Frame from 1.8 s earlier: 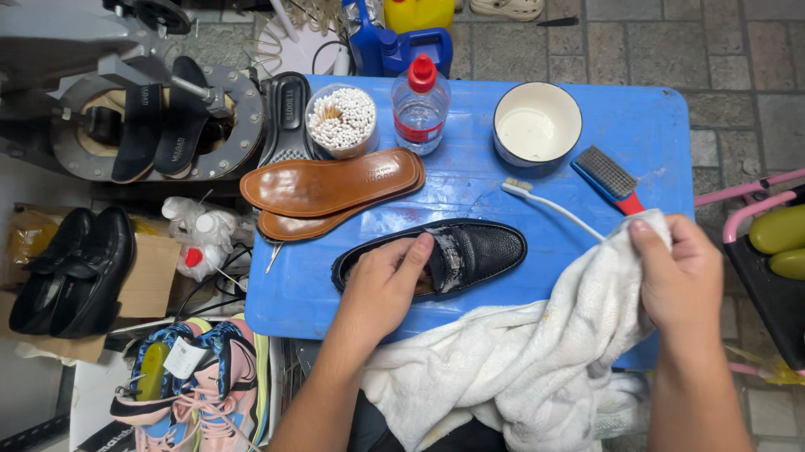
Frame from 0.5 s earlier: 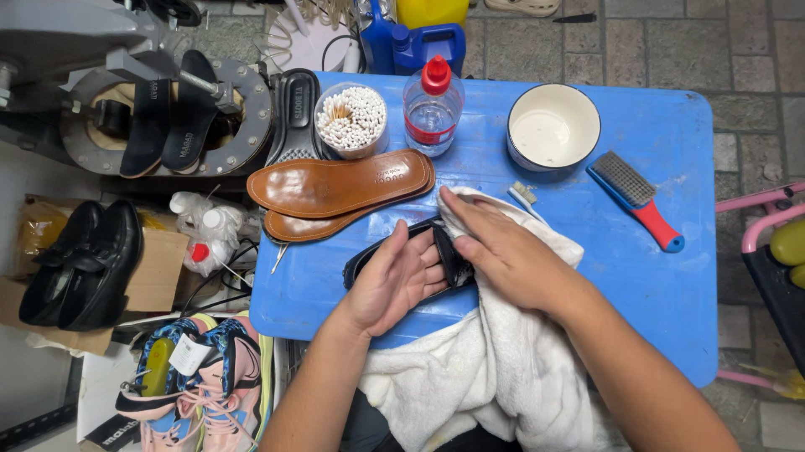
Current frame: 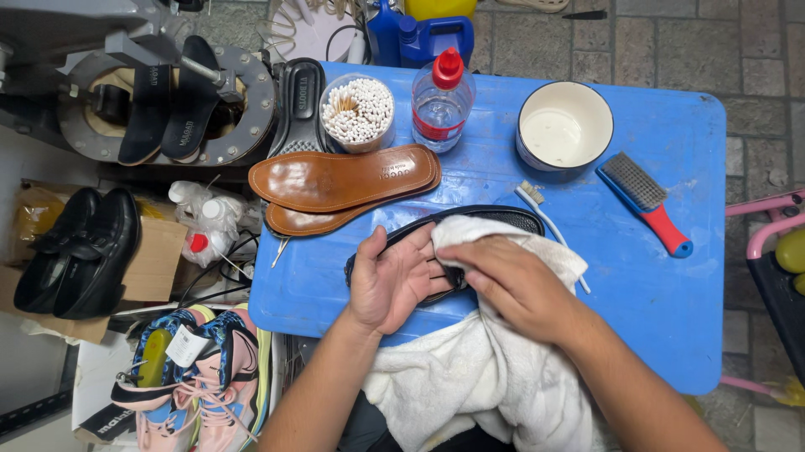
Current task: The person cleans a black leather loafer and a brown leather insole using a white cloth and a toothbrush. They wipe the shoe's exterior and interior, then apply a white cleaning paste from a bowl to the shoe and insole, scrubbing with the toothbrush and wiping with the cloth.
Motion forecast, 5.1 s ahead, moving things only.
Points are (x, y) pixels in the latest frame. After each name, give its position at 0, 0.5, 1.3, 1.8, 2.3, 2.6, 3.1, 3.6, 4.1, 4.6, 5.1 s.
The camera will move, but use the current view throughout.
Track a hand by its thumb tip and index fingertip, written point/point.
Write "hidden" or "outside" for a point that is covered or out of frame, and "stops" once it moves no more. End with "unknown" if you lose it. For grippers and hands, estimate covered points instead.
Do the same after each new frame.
white cloth towel: (484, 352) (483, 353) (478, 373) (475, 374) (481, 368) (481, 360) (479, 363) (482, 369) (487, 369) (489, 356) (494, 353)
left hand: (378, 224)/(453, 221) (392, 235)/(459, 231) (378, 221)/(454, 228) (381, 223)/(456, 225) (392, 229)/(457, 225) (398, 233)/(458, 223) (398, 231)/(460, 228) (399, 231)/(460, 231) (398, 232)/(460, 235) (402, 224)/(465, 234) (408, 221)/(464, 231)
right hand: (469, 279)/(445, 251) (475, 256)/(454, 225) (486, 335)/(457, 316) (467, 322)/(450, 301) (475, 300)/(476, 265) (485, 262)/(466, 213) (475, 271)/(438, 236) (473, 303)/(437, 281) (463, 299)/(423, 266) (501, 262)/(484, 214) (542, 274)/(535, 239)

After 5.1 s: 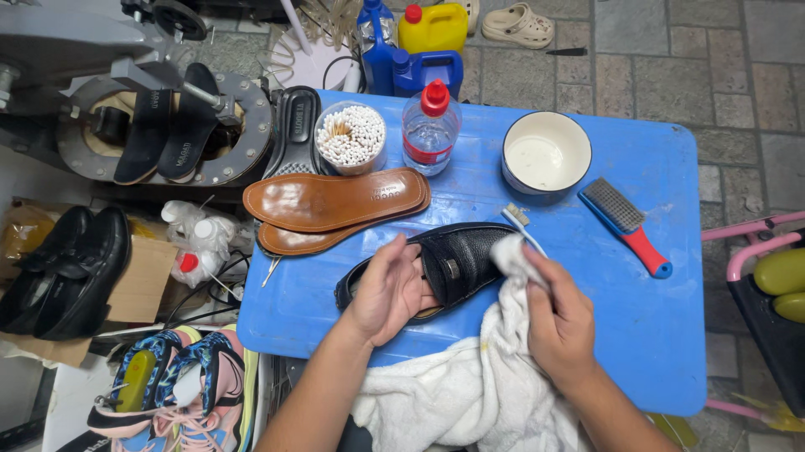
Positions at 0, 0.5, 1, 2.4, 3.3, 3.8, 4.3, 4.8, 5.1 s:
black leather loafer: (434, 270) (429, 267) (429, 270) (553, 270) (681, 255) (766, 244) (740, 137) (703, 137) (703, 137)
white cloth towel: (484, 370) (490, 387) (524, 367) stops
left hand: (399, 235)/(453, 246) (403, 276)/(415, 254) (368, 317)/(345, 238) (493, 337)/(463, 250) (588, 220)/(600, 207) (556, 158)/(574, 150) (483, 384)/(521, 386) (463, 402)/(483, 392) (516, 381)/(505, 373)
right hand: (528, 288)/(520, 253) (526, 326)/(516, 323) (507, 274)/(518, 220) (597, 264)/(558, 232) (708, 359)/(694, 277) (743, 324)/(780, 292) (698, 202)/(768, 187) (687, 198)/(779, 152) (639, 236)/(649, 234)

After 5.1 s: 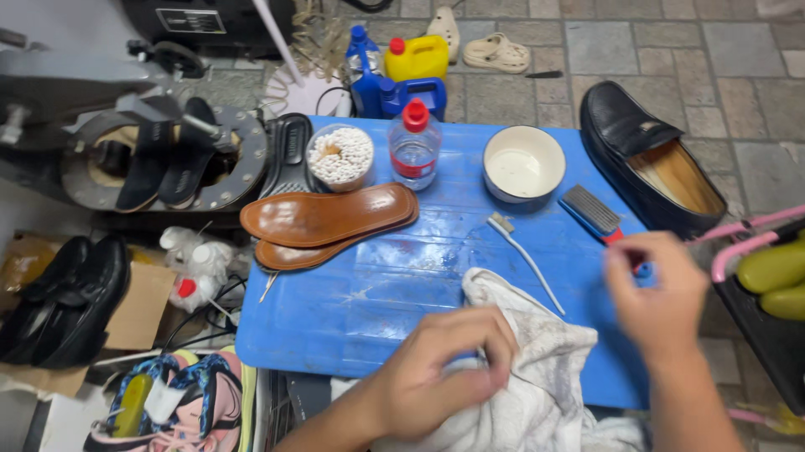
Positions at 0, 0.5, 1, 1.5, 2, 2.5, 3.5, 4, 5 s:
white toothbrush: (528, 260) (537, 244) (523, 291) (606, 238) (548, 164) (522, 216) (476, 251) (442, 277) (455, 264)
brown leather insole: (327, 215) (343, 214) (289, 210) (414, 287) (428, 282) (424, 281) (430, 283) stops
left hand: (484, 387)/(477, 382) (292, 219)/(247, 213) (206, 191)/(209, 190) (459, 222)/(439, 209) (380, 248)/(378, 253) (421, 333)/(379, 276) (435, 346)/(395, 290) stops
right hand: (614, 252)/(623, 250) (540, 253)/(551, 246) (534, 306)/(537, 301) (617, 258)/(632, 244) (569, 168)/(562, 168) (540, 241)/(538, 229) (486, 290)/(473, 271) (465, 307)/(452, 281) (476, 297)/(462, 272)

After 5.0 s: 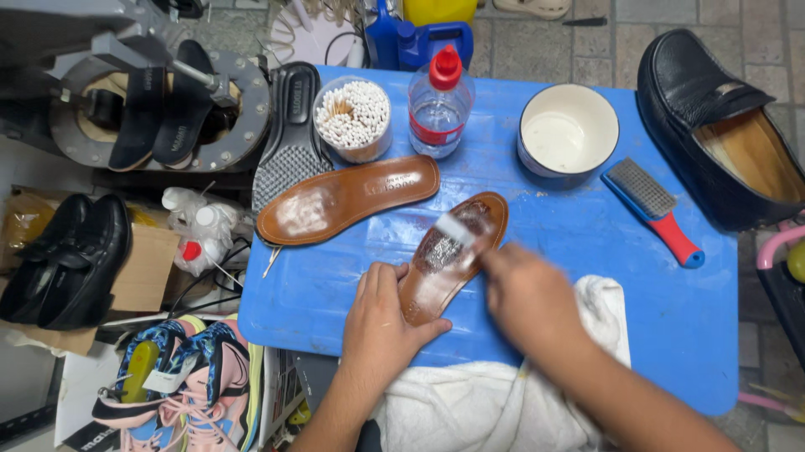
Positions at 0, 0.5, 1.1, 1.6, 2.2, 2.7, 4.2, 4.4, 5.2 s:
white toothbrush: (470, 240) (479, 218) (585, 136) (590, 130) (500, 217) (490, 207) (479, 276) (501, 254) (464, 239)
left hand: (448, 326)/(405, 273) (447, 327)/(401, 272) (450, 324)/(410, 267) (444, 321)/(407, 243) (443, 320)/(407, 243) (445, 321)/(408, 247) (446, 317)/(407, 257) (446, 316)/(408, 256) (445, 315)/(398, 268)
right hand: (492, 275)/(478, 247) (496, 248)/(489, 231) (610, 137)/(609, 138) (608, 159)/(609, 140) (515, 235)/(513, 229) (504, 232)/(499, 217) (507, 292)/(497, 282) (511, 288)/(505, 281) (482, 282)/(466, 262)

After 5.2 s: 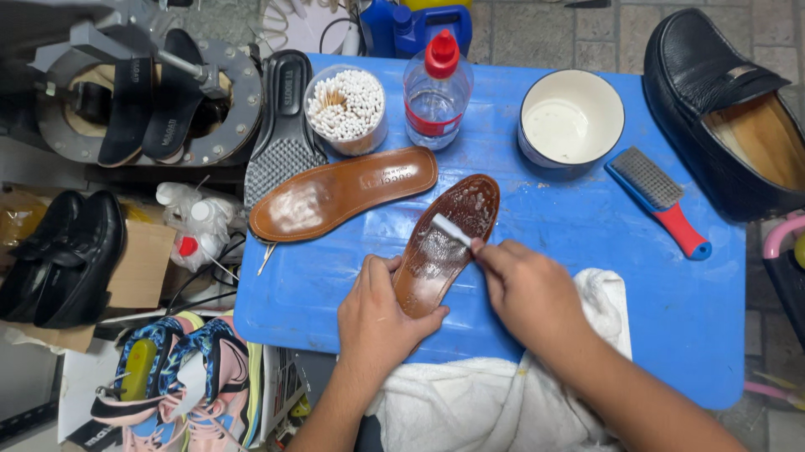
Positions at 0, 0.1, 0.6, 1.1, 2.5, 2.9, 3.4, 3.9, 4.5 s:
white toothbrush: (463, 237) (433, 276) (497, 205) (443, 246) (500, 227) (459, 243) (488, 209) (493, 235) (510, 227)
right hand: (482, 281)/(465, 260) (466, 291)/(449, 272) (506, 242)/(498, 228) (474, 271)/(457, 242) (515, 262)/(505, 240) (491, 270)/(475, 242) (502, 244)/(491, 224) (519, 258)/(509, 240) (523, 257)/(516, 244)

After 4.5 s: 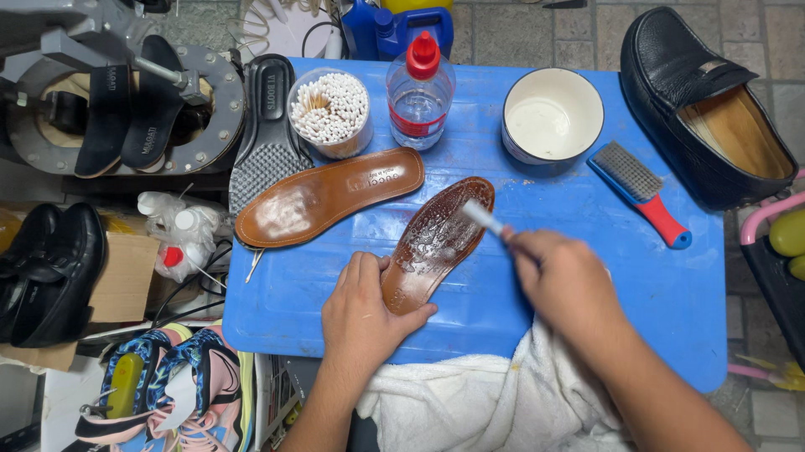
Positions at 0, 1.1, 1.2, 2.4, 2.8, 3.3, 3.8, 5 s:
white cloth towel: (509, 387) (509, 387) (509, 387) (509, 387) (509, 387) (538, 386) (476, 377) (508, 386)
white toothbrush: (494, 225) (446, 282) (445, 280) (469, 244) (617, 228) (636, 249) stops
brown leather insole: (431, 246) (433, 246) (432, 246) (430, 247) (438, 254) (446, 268) (392, 287) (439, 289)
left hand: (433, 312)/(384, 270) (435, 310)/(387, 268) (434, 311)/(386, 269) (421, 304)/(383, 250) (419, 309)/(387, 247) (411, 309)/(388, 241) (409, 316)/(386, 245) (410, 317)/(380, 256)
right hand: (507, 253)/(499, 241) (476, 302)/(464, 285) (472, 301)/(460, 284) (503, 269)/(492, 252) (635, 255)/(635, 231) (635, 302)/(622, 279) (416, 327)/(412, 278) (495, 338)/(504, 287)

